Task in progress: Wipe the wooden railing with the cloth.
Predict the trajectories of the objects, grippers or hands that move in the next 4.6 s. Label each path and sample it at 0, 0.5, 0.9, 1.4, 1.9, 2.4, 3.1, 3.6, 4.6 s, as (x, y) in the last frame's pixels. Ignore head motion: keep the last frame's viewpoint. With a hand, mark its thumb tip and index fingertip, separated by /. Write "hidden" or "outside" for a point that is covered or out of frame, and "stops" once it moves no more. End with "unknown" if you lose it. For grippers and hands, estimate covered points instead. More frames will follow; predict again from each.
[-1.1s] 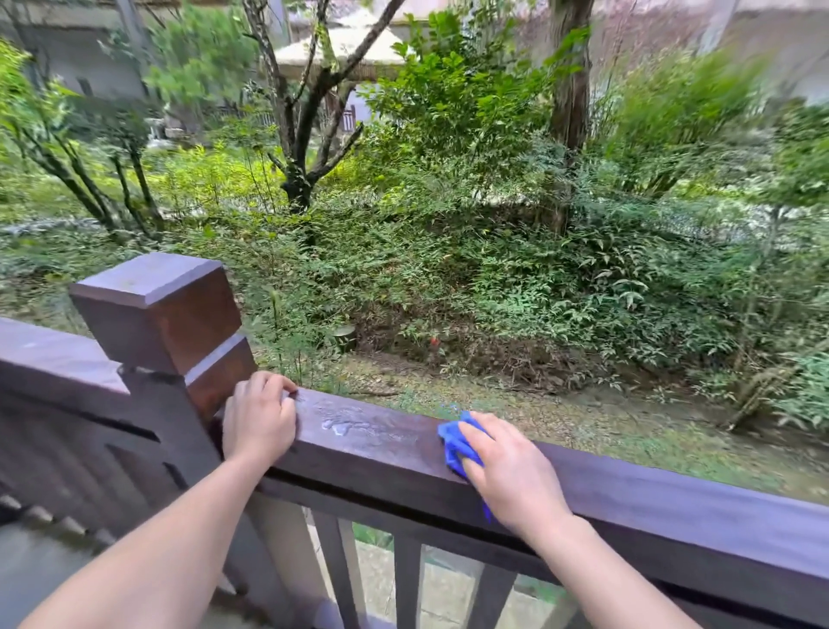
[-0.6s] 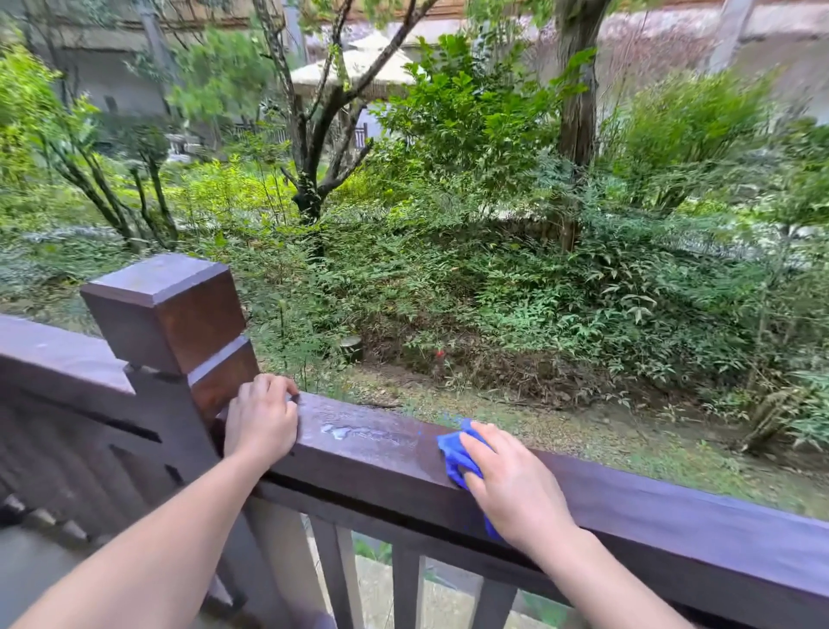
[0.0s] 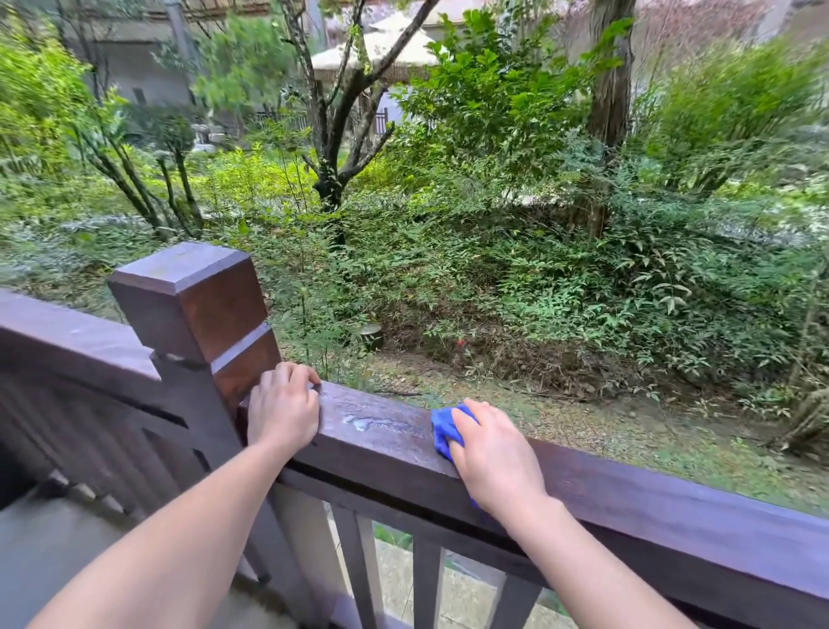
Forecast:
blue cloth: (448, 431) (404, 409) (379, 407) (362, 412) (358, 416) (360, 411) (274, 388) (402, 418) (431, 431)
left hand: (304, 389)/(314, 386) (303, 391)/(314, 385) (302, 390)/(313, 385) (317, 391)/(311, 386) (223, 277)/(214, 278) (219, 273)/(215, 275) (219, 270)/(216, 273) (215, 269)/(210, 273) (212, 270)/(223, 272)
right hand: (455, 441)/(460, 421) (406, 412)/(414, 396) (379, 409)/(386, 390) (367, 421)/(369, 394) (360, 435)/(365, 410) (363, 416)/(365, 396) (277, 401)/(281, 388) (406, 436)/(412, 418) (427, 448)/(436, 425)

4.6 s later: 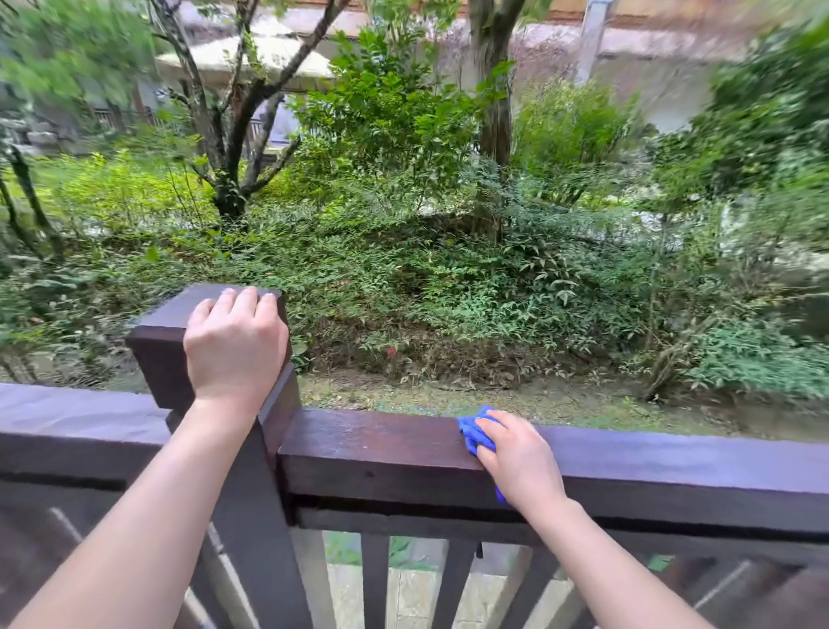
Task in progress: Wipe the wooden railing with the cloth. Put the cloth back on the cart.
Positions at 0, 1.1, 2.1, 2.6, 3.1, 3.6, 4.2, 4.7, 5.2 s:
blue cloth: (478, 436) outside outside outside hidden hidden hidden hidden hidden
left hand: (257, 312)/(260, 313) outside outside outside outside outside unknown
right hand: (480, 452)/(480, 430) outside outside outside unknown

